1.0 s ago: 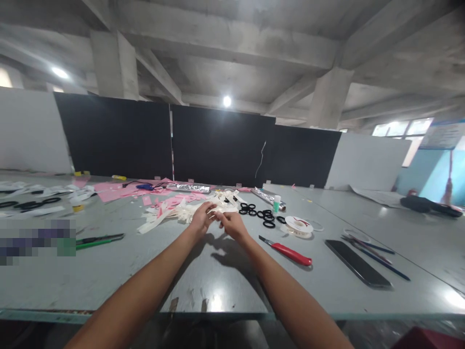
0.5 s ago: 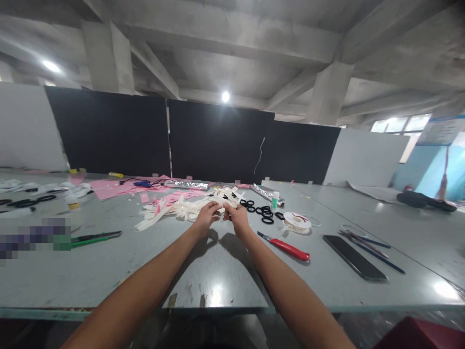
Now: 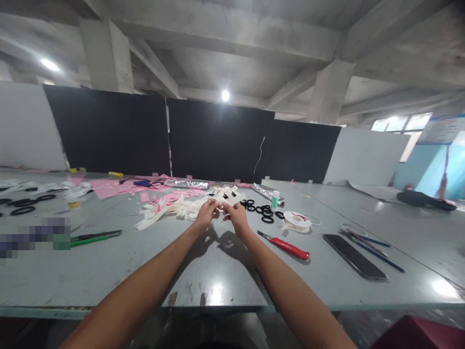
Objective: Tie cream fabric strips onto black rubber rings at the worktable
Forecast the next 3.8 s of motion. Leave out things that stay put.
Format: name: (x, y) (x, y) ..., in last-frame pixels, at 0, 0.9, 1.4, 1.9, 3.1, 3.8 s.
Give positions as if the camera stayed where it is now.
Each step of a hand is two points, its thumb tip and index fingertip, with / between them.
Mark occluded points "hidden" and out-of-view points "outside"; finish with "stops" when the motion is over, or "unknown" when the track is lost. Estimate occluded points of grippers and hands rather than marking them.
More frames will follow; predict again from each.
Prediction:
right hand: (223, 203)/(224, 207) (225, 204)/(227, 204) (230, 201)/(229, 209) (227, 202)/(227, 211) (232, 199)/(232, 198) (227, 204)/(226, 204)

